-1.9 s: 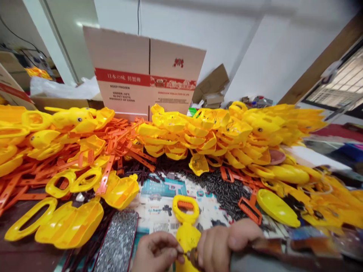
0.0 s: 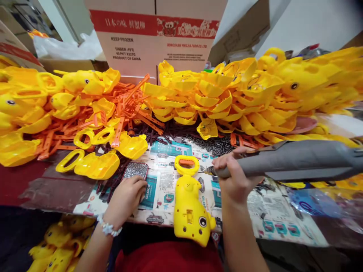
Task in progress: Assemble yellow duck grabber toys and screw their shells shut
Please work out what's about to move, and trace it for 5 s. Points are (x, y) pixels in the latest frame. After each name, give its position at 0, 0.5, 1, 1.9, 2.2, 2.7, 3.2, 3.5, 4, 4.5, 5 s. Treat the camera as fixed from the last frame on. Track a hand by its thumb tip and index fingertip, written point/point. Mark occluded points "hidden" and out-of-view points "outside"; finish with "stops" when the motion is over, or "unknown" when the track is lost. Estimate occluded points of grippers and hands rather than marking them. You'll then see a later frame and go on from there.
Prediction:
grey electric screwdriver: (289, 161) (285, 195) (301, 234) (278, 137) (248, 137) (254, 136) (323, 213) stops
assembled yellow duck grabber toy: (189, 200) (189, 200) (189, 200) (190, 193) (189, 190) (190, 196) (166, 193) (125, 209) outside hidden hidden
left hand: (140, 185)/(147, 185) (138, 180)/(141, 182) (189, 196)/(187, 196) (220, 245)/(215, 232) (219, 240)/(216, 231) (197, 254)/(209, 219) (174, 246)/(181, 249) outside outside (70, 147)/(67, 145) (76, 117)/(77, 122)
right hand: (228, 156)/(240, 150) (243, 180)/(254, 171) (261, 204)/(264, 196) (213, 140)/(222, 140) (208, 136)/(214, 139) (221, 139)/(229, 140) (203, 237)/(205, 233) (149, 252)/(163, 261) outside/(101, 269) (94, 259)/(109, 256) (95, 259)/(113, 258)

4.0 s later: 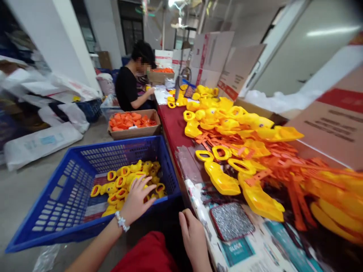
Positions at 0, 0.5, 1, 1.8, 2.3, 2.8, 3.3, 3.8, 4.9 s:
yellow duck half shell with loop handle: hidden hidden (259, 147) outside outside outside outside outside outside
small dark brown plastic link: hidden hidden hidden hidden hidden (293, 230) (335, 269) outside outside
left hand: (154, 194)/(158, 186) (219, 146)/(217, 143) (253, 140)/(248, 142) outside outside outside outside outside outside
right hand: (177, 211)/(178, 222) (190, 216)/(185, 224) (192, 218)/(188, 231) outside (308, 233)/(308, 234) (294, 235)/(290, 230) (327, 269)/(328, 258) outside (306, 255)/(301, 248)

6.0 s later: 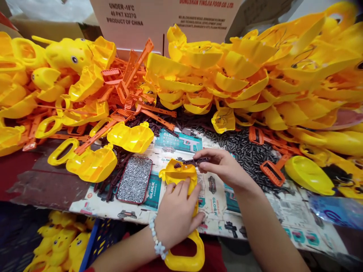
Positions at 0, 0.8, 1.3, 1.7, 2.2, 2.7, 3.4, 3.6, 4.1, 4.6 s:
yellow duck half shell with loop handle: (183, 189) (181, 187) (182, 188) (186, 199) (186, 199) (187, 199) (187, 203) (189, 205) (195, 207) (197, 205)
orange plastic trigger lever: (157, 110) (157, 110) (152, 110) (168, 124) (229, 190) (187, 215) (193, 211) (188, 219) (192, 210) (199, 208)
dark brown plastic arm: (196, 161) (190, 165) (190, 169) stops
left hand: (203, 211)/(200, 184) (206, 211)/(199, 187) (206, 222)/(199, 185) (116, 197)/(102, 173) outside/(212, 242) (174, 178)/(183, 159) (175, 180)/(187, 165) (183, 178)/(186, 163) (189, 177)/(187, 168) (189, 175)/(187, 168)
right hand: (197, 162)/(194, 160) (186, 166)/(189, 169) (164, 126)/(163, 121) (190, 132)/(190, 133) (213, 224)/(236, 198) (196, 231)/(190, 200) (194, 217)/(190, 189) (187, 218)/(186, 194) (196, 228)/(195, 218) (207, 220)/(203, 218)

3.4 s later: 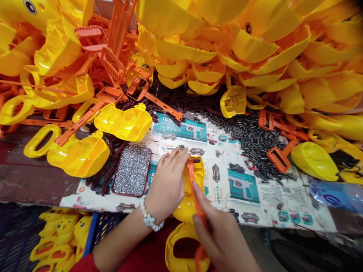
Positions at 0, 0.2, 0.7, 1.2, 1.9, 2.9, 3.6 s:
yellow duck half shell with loop handle: (189, 195) (192, 196) (198, 198) (201, 196) (203, 199) (195, 207) (197, 208)
orange plastic trigger lever: (199, 208) (196, 217) (198, 205) (206, 203) (207, 208) (187, 212) (187, 216)
dark brown plastic arm: (196, 160) (196, 160) (193, 162) (194, 161) (197, 165) (188, 169) (191, 169)
small dark metal spring: hidden hidden hidden hidden hidden (204, 156) (191, 189)
left hand: (177, 172)/(191, 155) (186, 169)/(189, 153) (192, 168)/(189, 158) (193, 166)/(190, 159) (193, 169)/(191, 160) (185, 173)/(186, 170) (183, 174)/(185, 167)
right hand: (198, 211)/(193, 181) (191, 212)/(189, 186) (201, 222)/(199, 211) (213, 213)/(208, 211) (212, 216)/(205, 212) (204, 159)/(202, 159) (192, 189)/(189, 192)

